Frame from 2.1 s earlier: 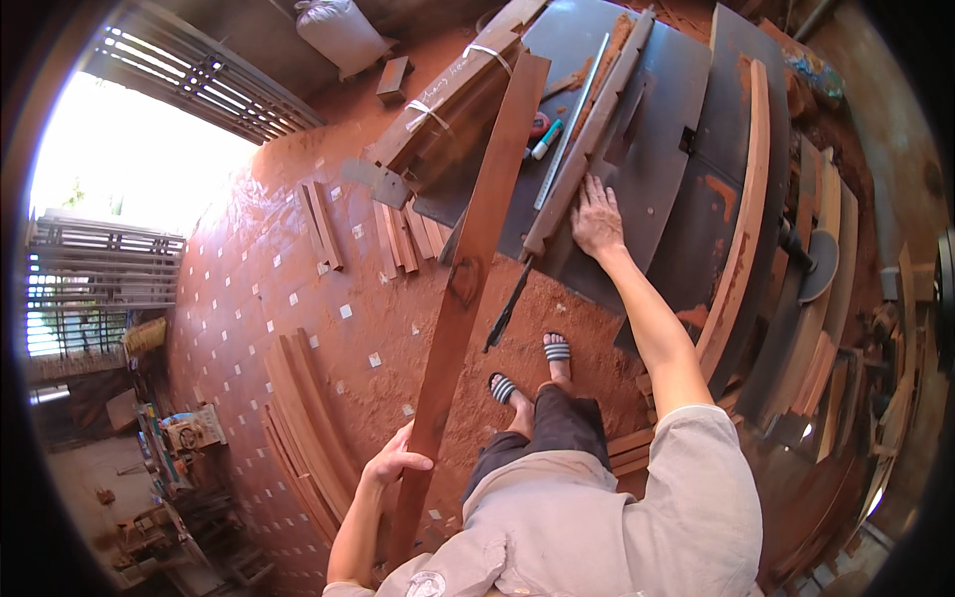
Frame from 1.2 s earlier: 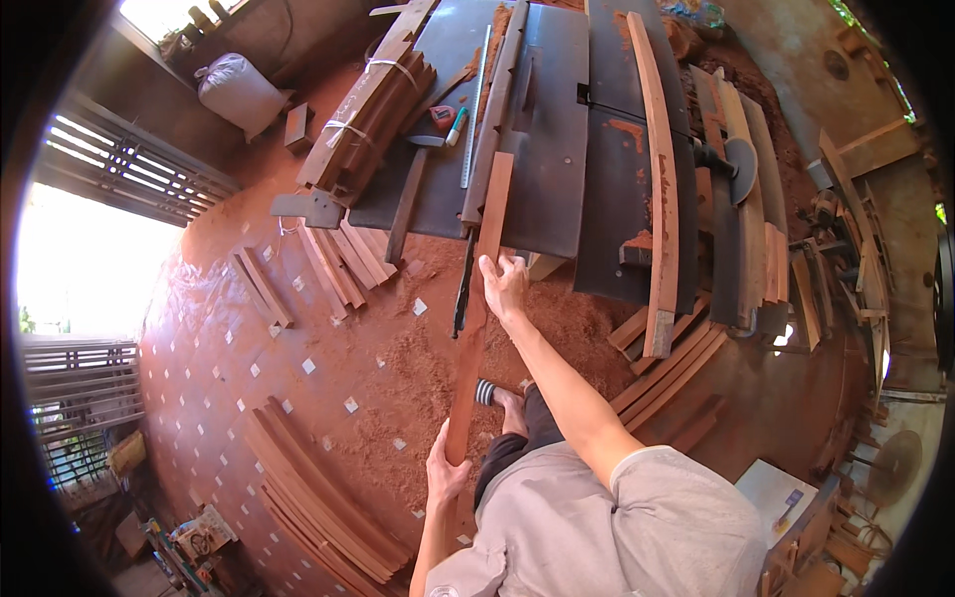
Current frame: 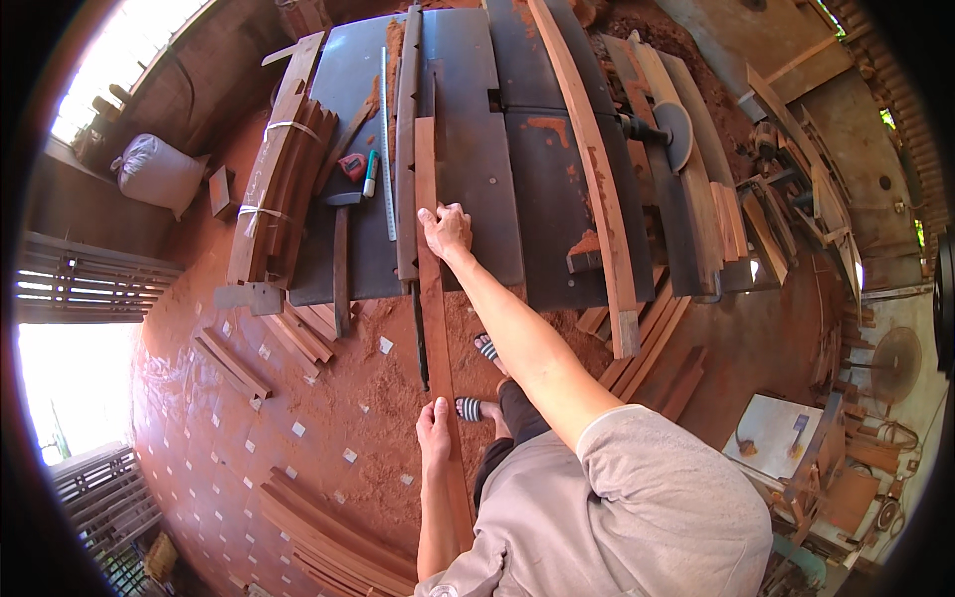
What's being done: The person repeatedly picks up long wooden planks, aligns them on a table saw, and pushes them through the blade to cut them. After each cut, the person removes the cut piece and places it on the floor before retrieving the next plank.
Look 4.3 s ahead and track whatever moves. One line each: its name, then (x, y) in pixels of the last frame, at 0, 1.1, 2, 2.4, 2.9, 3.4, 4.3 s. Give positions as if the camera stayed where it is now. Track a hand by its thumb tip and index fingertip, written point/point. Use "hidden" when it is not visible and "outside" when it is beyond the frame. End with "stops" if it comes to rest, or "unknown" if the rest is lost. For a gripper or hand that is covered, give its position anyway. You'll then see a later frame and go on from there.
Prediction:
long reddish wooden plank with a dark knot: (434, 328) (437, 314) (430, 273) (429, 243) (428, 198) (425, 182) (423, 132)
left hand: (441, 399)/(444, 405) (464, 518)/(465, 529) (441, 411)/(449, 434) (436, 364)/(445, 391) (462, 424)/(427, 384) (447, 424)/(448, 391) (446, 380)/(441, 328)
right hand: (422, 211)/(438, 207) (423, 179)/(439, 182) (421, 223)/(440, 221) (421, 269)/(445, 260) (420, 236)/(445, 229) (422, 221)/(446, 216) (432, 266)/(447, 268)

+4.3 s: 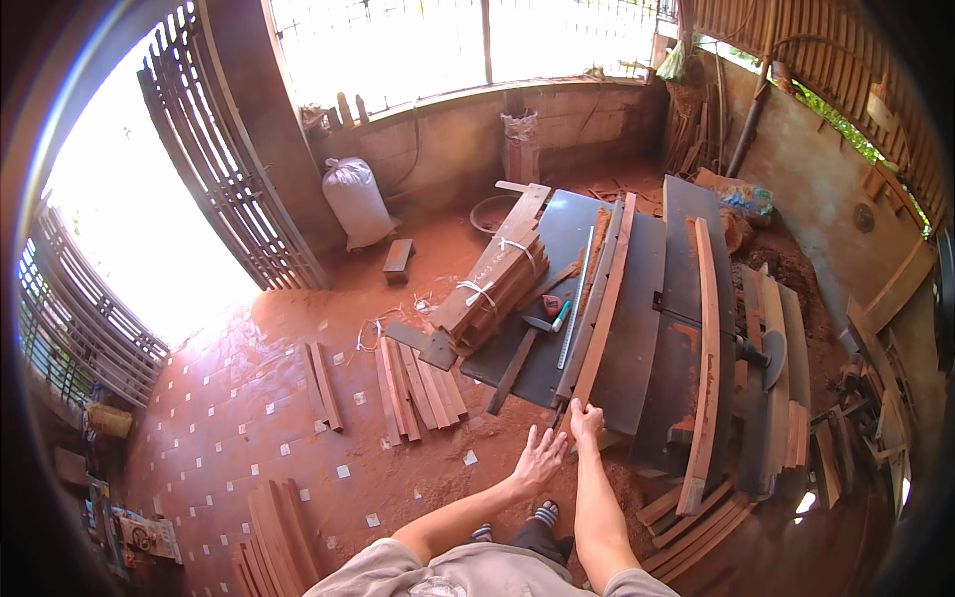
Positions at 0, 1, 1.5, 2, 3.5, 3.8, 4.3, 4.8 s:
long reddish wooden plank with a dark knot: (609, 303) (614, 295) (620, 293) (623, 282) (624, 265) (628, 257) (630, 249) (631, 243)
left hand: (545, 482)/(565, 442) (558, 434)/(577, 391) (561, 417)/(585, 373) (573, 399)/(588, 366) (583, 347)/(601, 317) (586, 340)/(603, 309) (590, 326)/(606, 297) (593, 313)/(608, 286)
right hand: (574, 399)/(580, 408) (565, 425)/(567, 427) (573, 407)/(574, 407) (579, 391)/(579, 397) (627, 401)/(647, 393) stops

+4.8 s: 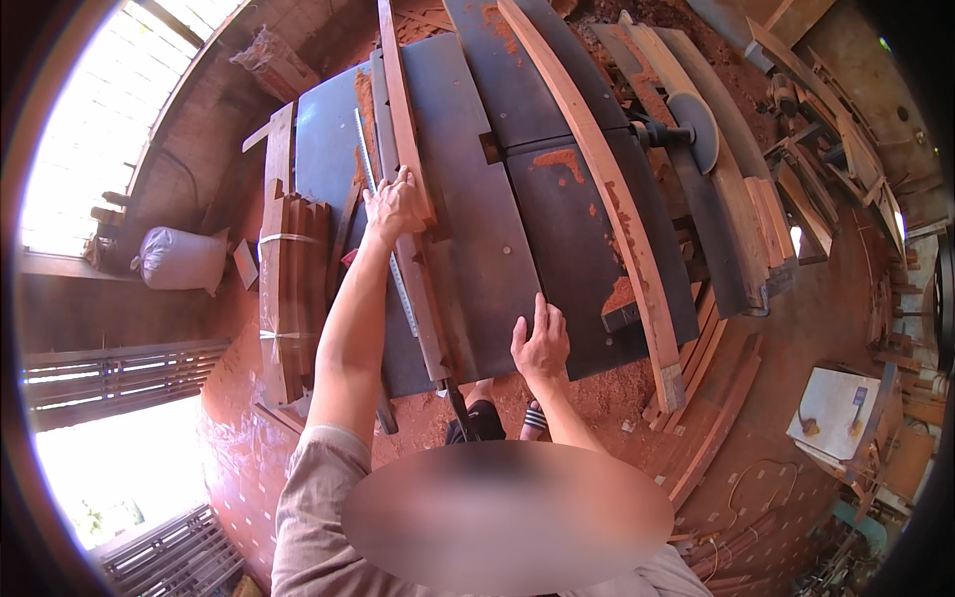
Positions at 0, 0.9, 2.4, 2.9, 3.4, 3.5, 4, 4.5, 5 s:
long reddish wooden plank with a dark knot: (400, 104) (397, 92) (405, 114) (513, 271) (524, 309) (528, 307) (506, 303) (601, 407) (594, 590)
left hand: (414, 227)/(410, 177) (411, 212)/(407, 163) (438, 225)/(417, 202) (528, 417)/(532, 402) (524, 295)/(500, 280) (522, 285)/(502, 275) (490, 280)/(532, 304) (604, 425)/(609, 450) outside
right hand: (524, 318)/(542, 294) (525, 320)/(542, 296) (525, 311)/(547, 289) (567, 444)/(564, 430) (578, 517)/(569, 513) (573, 519)/(564, 516) (542, 546)/(564, 528) (495, 581)/(521, 581) outside

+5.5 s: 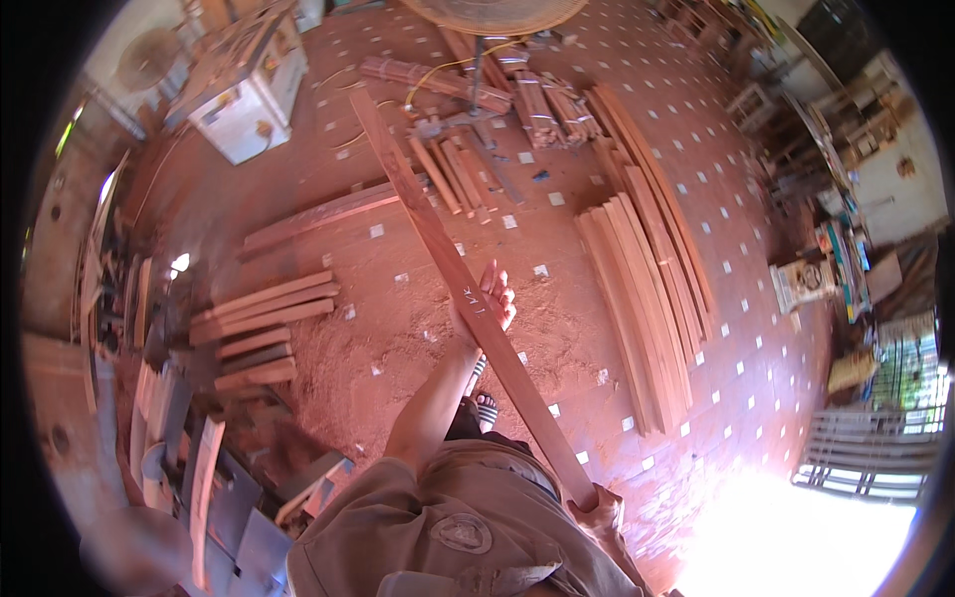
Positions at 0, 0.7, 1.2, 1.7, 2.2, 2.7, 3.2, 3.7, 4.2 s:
long reddish wooden plank with a dark knot: (463, 287) (571, 268) (614, 249) (634, 208) (643, 212) (639, 202) (627, 218) (616, 224) (608, 247)
left hand: (457, 282)/(493, 262) (556, 212)/(566, 248) (626, 188)/(634, 225) (717, 204)/(708, 224) (745, 253)/(733, 247) (739, 221)/(730, 234) (675, 182)/(676, 189) (655, 187)/(690, 237) (673, 227)/(671, 249)
right hand: (572, 500)/(587, 489) (574, 522)/(599, 515) (610, 511)/(627, 501) (620, 491)/(637, 480) (628, 490)/(642, 482) (632, 486)/(644, 480) (647, 488)/(662, 488) (658, 489)/(674, 487) (693, 494)/(710, 485)

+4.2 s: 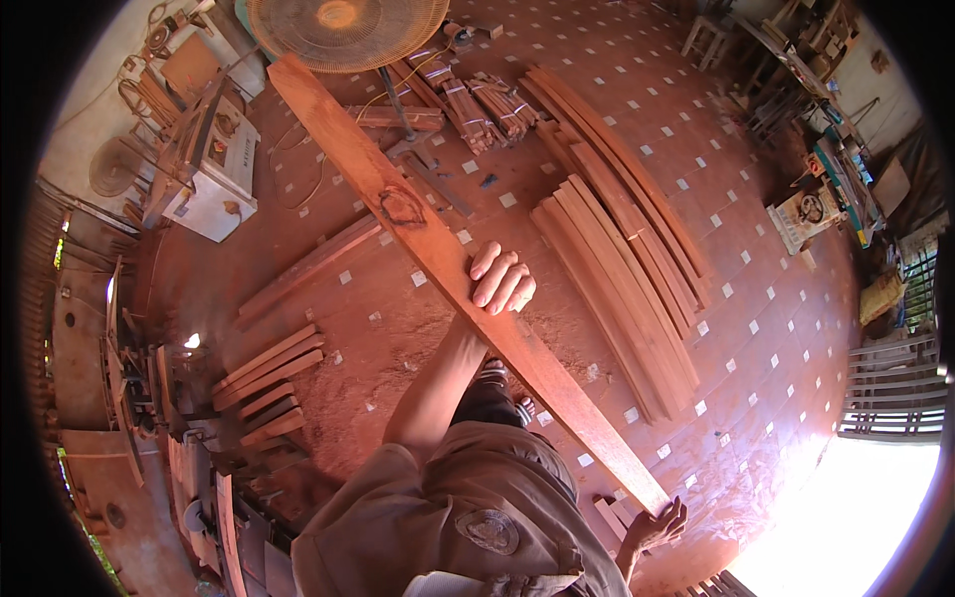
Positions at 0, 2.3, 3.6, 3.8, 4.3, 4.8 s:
long reddish wooden plank with a dark knot: (455, 276) (552, 294) (674, 223) (665, 233) (650, 270) (647, 260)
left hand: (473, 248)/(474, 276) (539, 309)/(537, 328) (519, 338)/(509, 344) (493, 410)/(481, 420) (510, 405)/(497, 411) (524, 436)/(514, 440)
right hand: (660, 510)/(679, 500) (575, 381)/(597, 387) (711, 308)/(716, 309) (708, 320)/(713, 319) (699, 357)/(703, 354) (685, 351)/(689, 350)

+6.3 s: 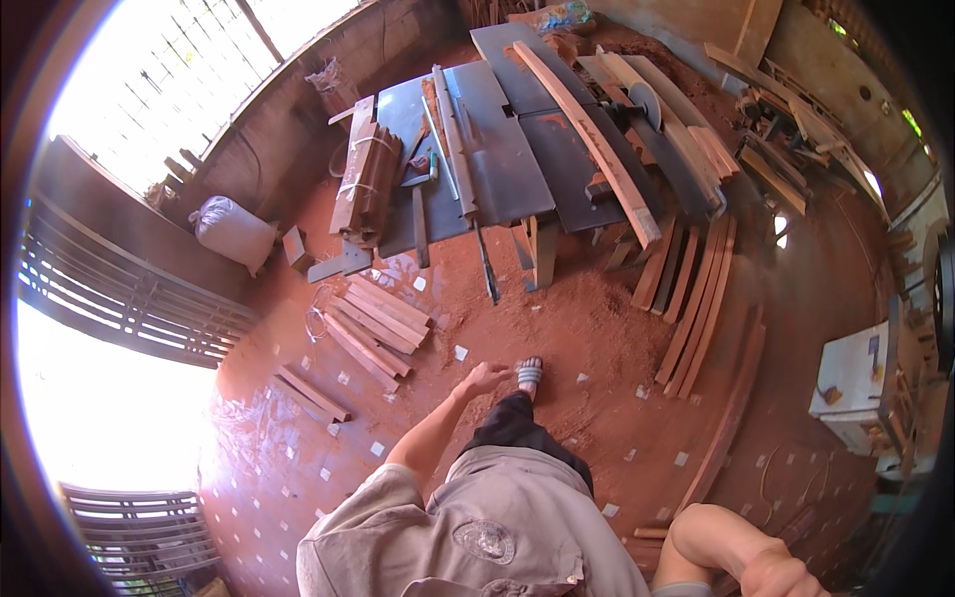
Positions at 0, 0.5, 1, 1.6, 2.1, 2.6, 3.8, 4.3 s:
long wooden plank with dark edge marks: (591, 137) (591, 137) (572, 123) (569, 162) (571, 223) (546, 280) (519, 279) (509, 294)
left hand: (511, 373)/(508, 369) (597, 239)/(606, 257) (609, 215)/(622, 231) (635, 355)/(605, 362) (607, 415)/(596, 437) (570, 423)/(532, 429) (592, 468)/(572, 475) (556, 447)/(555, 464)

